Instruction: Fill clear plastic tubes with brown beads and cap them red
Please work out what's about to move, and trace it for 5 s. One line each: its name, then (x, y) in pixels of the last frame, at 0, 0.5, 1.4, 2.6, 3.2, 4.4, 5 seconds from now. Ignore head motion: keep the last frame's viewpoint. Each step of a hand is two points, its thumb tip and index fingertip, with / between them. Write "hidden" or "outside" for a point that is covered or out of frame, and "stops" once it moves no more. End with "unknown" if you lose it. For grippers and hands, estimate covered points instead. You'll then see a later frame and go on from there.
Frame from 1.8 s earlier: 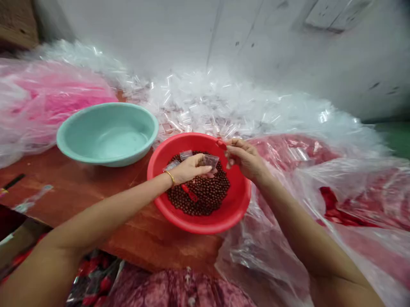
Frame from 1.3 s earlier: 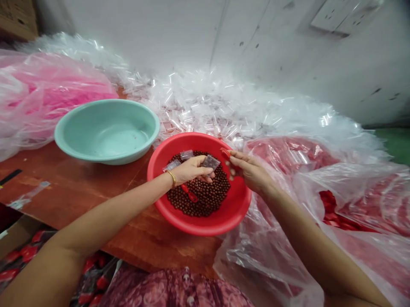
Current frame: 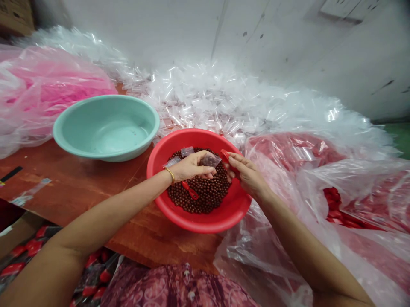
clear plastic tube: (211, 160) (204, 150) (207, 156) (208, 161) (210, 172) hidden hidden
red plastic cap: (225, 155) (212, 176) (219, 141) (214, 156) (218, 170) hidden hidden
red plastic cap: (192, 192) (192, 192) (192, 192) (192, 192) (192, 192) (196, 182) (212, 179)
left hand: (216, 171)/(216, 163) (212, 162)/(212, 149) (214, 168)/(215, 155) (208, 171)/(207, 168) (210, 182)/(207, 179) (86, 201)/(92, 196) (196, 156)/(196, 150)
right hand: (227, 158)/(222, 156) (215, 182)/(219, 179) (209, 150)/(208, 153) (218, 162)/(210, 147) (226, 138)/(204, 146) (201, 186)/(200, 186) (210, 184)/(212, 185)

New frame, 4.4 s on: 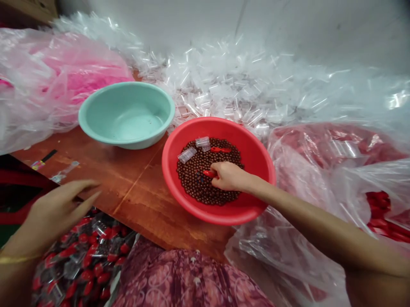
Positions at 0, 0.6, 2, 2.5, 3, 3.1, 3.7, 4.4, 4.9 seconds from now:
clear plastic tube: (202, 142) hidden (218, 166) (233, 151) (224, 142) (223, 139) (228, 147) (228, 142) (226, 144)
red plastic cap: (209, 173) (229, 171) (261, 135) (264, 139) (220, 184) (221, 171) (240, 134) (250, 137) (237, 137)
left hand: (107, 184)/(112, 179) (211, 146)/(211, 140) (231, 162)/(228, 160) (234, 159)/(233, 148) (226, 150)/(227, 139) (224, 148)/(226, 138) (228, 158)/(232, 147) (230, 154)/(234, 141) (231, 153)/(232, 144)
right hand: (215, 178)/(214, 177) (225, 176)/(227, 177) (265, 141)/(262, 142) (255, 146)/(254, 143) (222, 176)/(225, 178) (223, 171)/(226, 174) (232, 142)/(231, 146) (240, 142)/(247, 151) (240, 144)/(231, 133)

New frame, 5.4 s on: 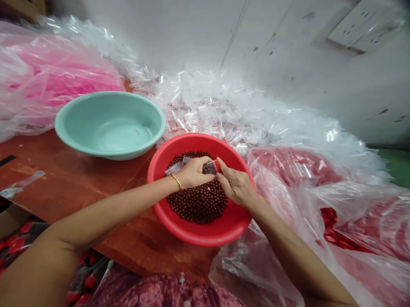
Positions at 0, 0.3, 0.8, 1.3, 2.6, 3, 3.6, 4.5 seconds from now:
clear plastic tube: (209, 168) (220, 179) (205, 210) hidden hidden hidden hidden hidden
red plastic cap: (217, 166) (229, 178) (216, 207) hidden hidden hidden hidden hidden
clear plastic tube: (187, 159) (187, 159) (187, 159) (187, 159) hidden (222, 174) (215, 167) (213, 166)
red plastic cap: hidden hidden hidden hidden (234, 165) (251, 158) (228, 164) (240, 160)
left hand: (214, 174)/(213, 170) (220, 188)/(216, 183) (204, 212)/(200, 207) unknown
right hand: (219, 173)/(212, 163) (238, 146)/(218, 154) (214, 161)/(193, 166) (192, 168)/(192, 157) (227, 158)/(231, 167) (251, 150)/(243, 159) (230, 166)/(228, 159) (229, 161)/(226, 165)

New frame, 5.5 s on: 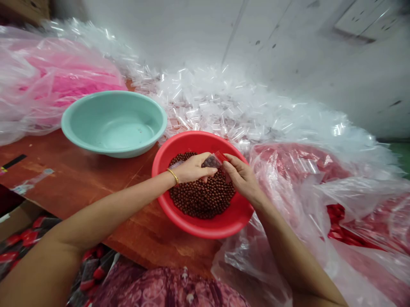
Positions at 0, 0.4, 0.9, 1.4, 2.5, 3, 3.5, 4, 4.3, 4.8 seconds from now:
clear plastic tube: (212, 163) (211, 161) (210, 167) (214, 179) hidden hidden hidden hidden hidden hidden
red plastic cap: (220, 158) (218, 155) (217, 164) (223, 178) hidden hidden hidden hidden hidden hidden
clear plastic tube: hidden hidden (175, 168) (175, 168) (175, 168) (178, 168) (188, 169) (210, 150) (192, 117) (181, 177)
clear plastic tube: hidden hidden (180, 165) (180, 165) (180, 165) (182, 165) (191, 168) (210, 156) (204, 162) (201, 158)
left hand: (217, 171)/(215, 167) (218, 169)/(213, 167) (217, 174)/(212, 170) (215, 186)/(212, 178) unknown
right hand: (224, 162)/(217, 156) (225, 163)/(219, 152) (222, 173)/(214, 161) (228, 143)/(206, 140) unknown

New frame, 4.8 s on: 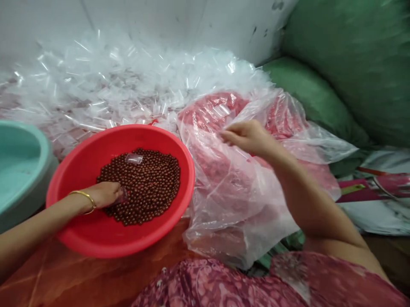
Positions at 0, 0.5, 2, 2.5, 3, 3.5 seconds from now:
clear plastic tube: (120, 195) (167, 171) (141, 172) (138, 169) (138, 169) (141, 173)
red plastic cap: hidden hidden (149, 156) (156, 155) (140, 160) (143, 165)
left hand: (124, 190)/(116, 197) (172, 176)/(170, 173) (146, 177)/(145, 173) (143, 174)/(142, 169) (144, 174)/(141, 168) (148, 178)/(145, 173)

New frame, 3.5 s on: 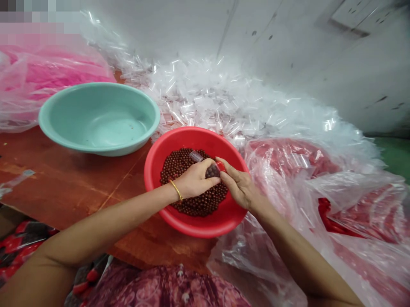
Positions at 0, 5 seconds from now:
clear plastic tube: (196, 157) (207, 155)
left hand: (219, 179)/(218, 174) (209, 165)/(212, 155)
right hand: (221, 175)/(212, 158) (271, 168)/(270, 166)

